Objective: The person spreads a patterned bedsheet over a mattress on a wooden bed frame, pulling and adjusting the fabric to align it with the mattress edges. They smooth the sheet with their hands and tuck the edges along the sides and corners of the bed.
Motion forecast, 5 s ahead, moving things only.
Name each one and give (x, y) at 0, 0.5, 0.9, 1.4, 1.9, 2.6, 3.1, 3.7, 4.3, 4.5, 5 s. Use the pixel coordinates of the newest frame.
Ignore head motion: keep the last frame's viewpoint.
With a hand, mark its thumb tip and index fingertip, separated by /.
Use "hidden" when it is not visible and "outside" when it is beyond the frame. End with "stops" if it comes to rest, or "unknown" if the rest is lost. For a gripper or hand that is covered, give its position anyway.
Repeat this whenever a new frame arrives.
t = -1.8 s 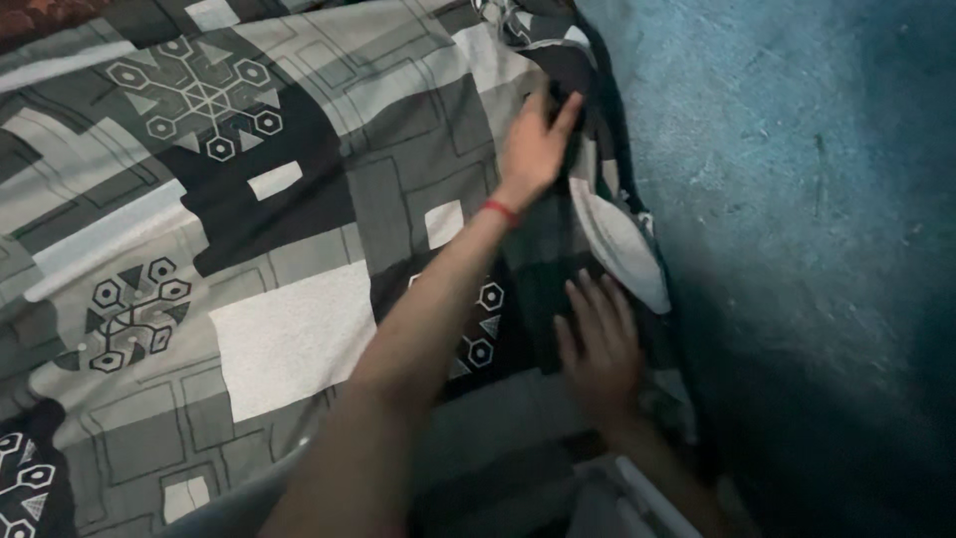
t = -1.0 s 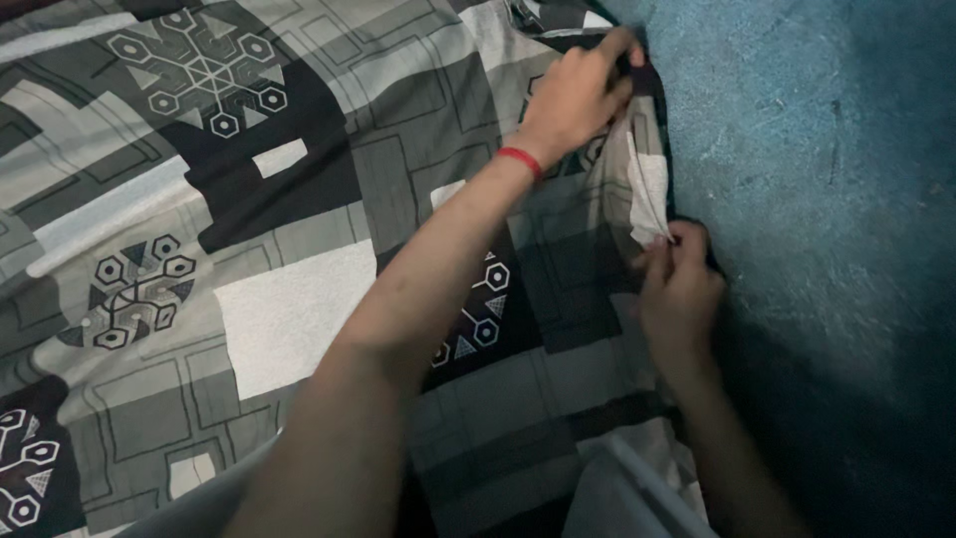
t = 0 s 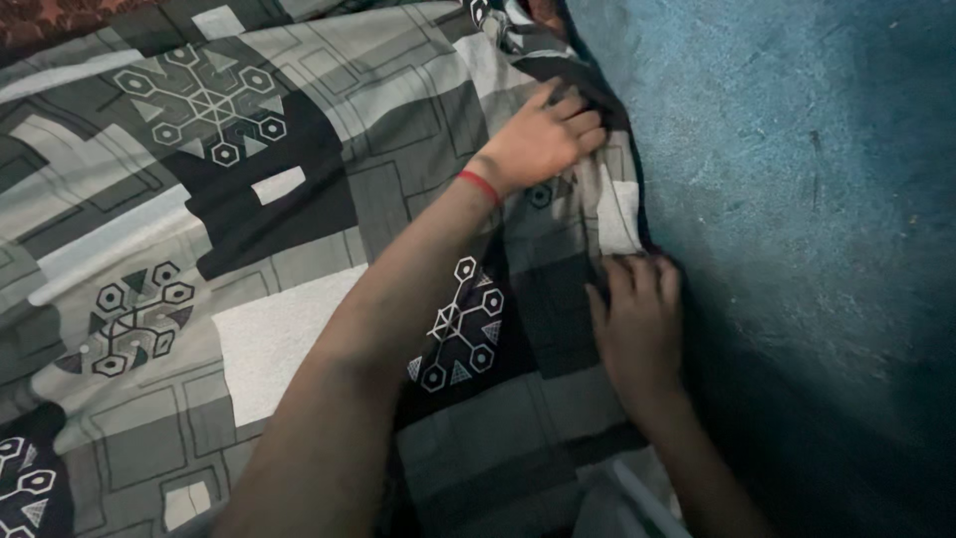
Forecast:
grey patterned bedsheet: (314, 247) (297, 266) (297, 270) (289, 264) (296, 258) (321, 235) (298, 220) (252, 165) (322, 130) (302, 104) (232, 22)
left hand: (583, 145)/(598, 131) (509, 168)/(521, 156) (504, 166)/(516, 154) (504, 168)/(519, 152) (503, 125)/(497, 82) (541, 92)/(533, 98) (532, 42)/(529, 9) outside outside outside outside
right hand: (591, 289)/(610, 259) (571, 214)/(576, 218) (598, 194)/(604, 159) (548, 227)/(568, 186) (594, 218)/(611, 176) (538, 266)/(541, 217) (489, 183)/(522, 137) (472, 44)/(489, 30) (474, 38)/(495, 57) (472, 28)/(496, 41) (475, 37)/(500, 36)

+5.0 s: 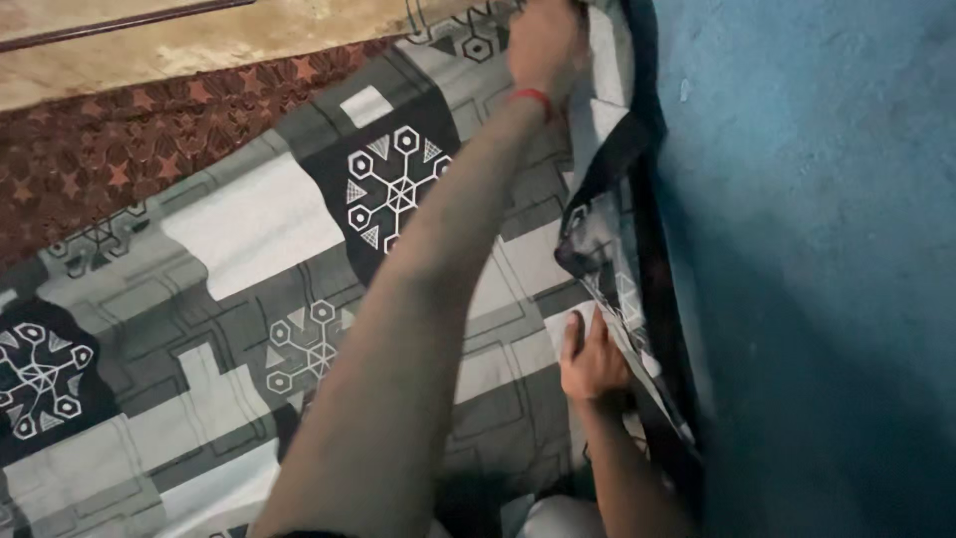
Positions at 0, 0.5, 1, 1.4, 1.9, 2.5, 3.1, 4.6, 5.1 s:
grey patterned bedsheet: (344, 306) (371, 290) (375, 265) (365, 226) (361, 187) (353, 199) (342, 216) (362, 323) (361, 380)
left hand: (563, 9)/(558, 8) (574, 42)/(555, 0) (601, 45)/(587, 5) (594, 11)/outside (502, 101)/(477, 64) (507, 102)/(480, 62) (513, 115)/(486, 59) (526, 236)/(504, 184) (564, 359)/(574, 296)
right hand: (573, 323)/(596, 309) (568, 311)/(598, 298) (548, 242)/(561, 228) (531, 123)/(550, 98) (534, 49)/(577, 32) (528, 34)/(562, 30) (539, 184)/(553, 161) (521, 278)/(524, 244) (653, 441)/(669, 411)

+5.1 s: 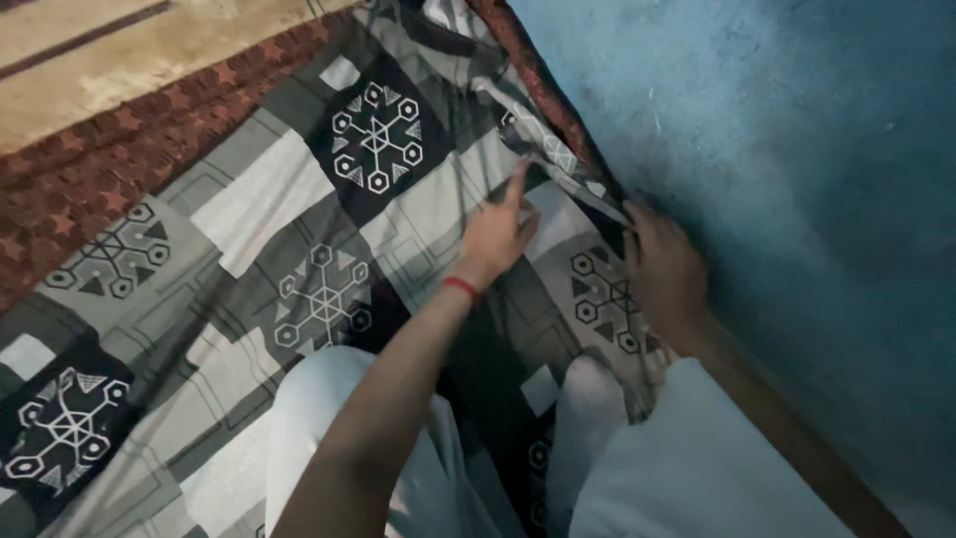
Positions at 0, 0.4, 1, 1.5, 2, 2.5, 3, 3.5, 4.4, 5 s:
grey patterned bedsheet: (366, 291) (374, 264) (382, 244) (376, 249) (381, 249) (370, 259) (366, 259) (370, 258) (365, 258) (361, 229)
left hand: (536, 221)/(525, 162) (549, 177)/(555, 152) (576, 147)/(584, 117) (575, 185)/(584, 157) (579, 183)/(596, 166) (551, 198)/(560, 189) (552, 192)/(566, 182) (549, 191)/(565, 182) (546, 188)/(565, 167) (468, 94)/(467, 64)
right hand: (627, 233)/(629, 203) (620, 240)/(623, 207) (644, 227)/(656, 219) (617, 241)/(649, 208) (597, 254)/(624, 218) (579, 205)/(583, 189) (577, 198)/(571, 183) (584, 178)/(589, 138) (566, 141)/(568, 123) (549, 146)/(569, 106)

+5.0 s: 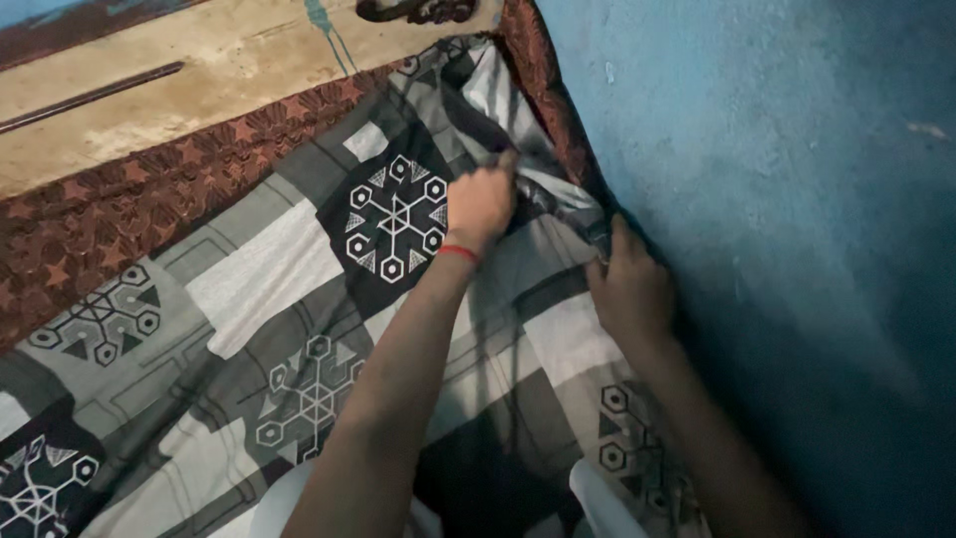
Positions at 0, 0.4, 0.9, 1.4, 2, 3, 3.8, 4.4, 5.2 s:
grey patterned bedsheet: (366, 329) (369, 291) (370, 283) (377, 283) (436, 290) (401, 285) (327, 284) (397, 285) (410, 288)
left hand: (506, 177)/(509, 143) (519, 103)/(514, 56) (528, 51)/(504, 23) (549, 86)/(505, 18) (538, 145)/(565, 118) (507, 93)/(505, 50) (529, 7)/outside (507, 13)/outside unknown
right hand: (593, 261)/(624, 215) (590, 257)/(622, 210) (596, 256)/(619, 220) (590, 258)/(613, 232) (574, 249)/(598, 202) (500, 147)/(541, 106) (512, 91)/(531, 54) (538, 109)/(548, 77) (523, 69)/(529, 43)

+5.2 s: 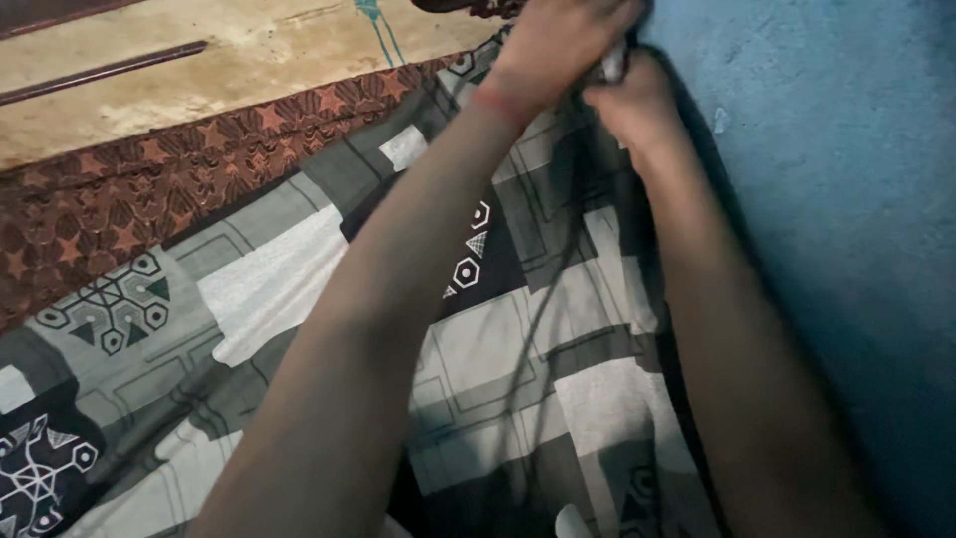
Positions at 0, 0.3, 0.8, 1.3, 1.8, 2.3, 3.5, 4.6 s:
grey patterned bedsheet: (433, 321) (433, 330) (385, 333) (390, 331) (395, 336) (376, 289) (378, 261) (426, 294)
right hand: (597, 91)/(608, 61) (604, 85)/(613, 15) (531, 157)/(525, 97) (513, 104)/(515, 52) (526, 90)/(494, 45) (477, 164)/(506, 108) (464, 160)/(505, 116) (449, 253)/(494, 214)

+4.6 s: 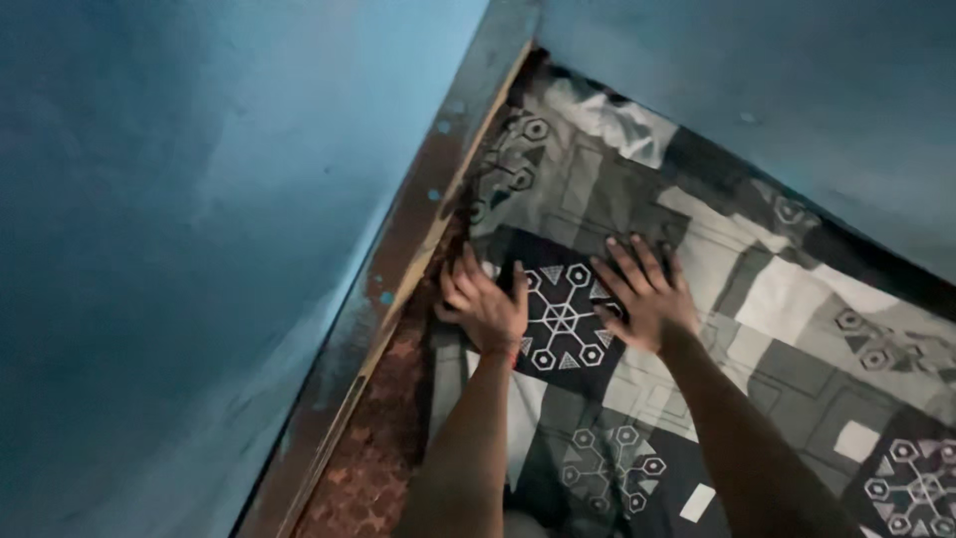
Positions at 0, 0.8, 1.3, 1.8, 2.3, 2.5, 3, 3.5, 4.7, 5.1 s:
grey patterned bedsheet: (627, 359) (689, 486) (676, 465) (651, 475) (670, 440) (674, 404) (647, 369) (637, 341) (638, 320) (638, 321)
left hand: (520, 264)/(466, 245) (463, 323)/(459, 288) (458, 317)/(469, 289) (454, 267)/(449, 242) (455, 259)/(451, 222) (457, 261)/(448, 225) (460, 298)/(440, 281) (462, 304)/(448, 295) (468, 307)/(463, 310) (469, 283)/(458, 258)
right hand: (597, 310)/(596, 258) (600, 511)/(636, 485) (431, 442)/(472, 404) (411, 402)/(416, 375) (414, 390)/(424, 369) (425, 380)/(425, 365) (527, 223)/(491, 197) (507, 194)/(498, 182) (526, 177)/(518, 137) (517, 186)/(547, 146)

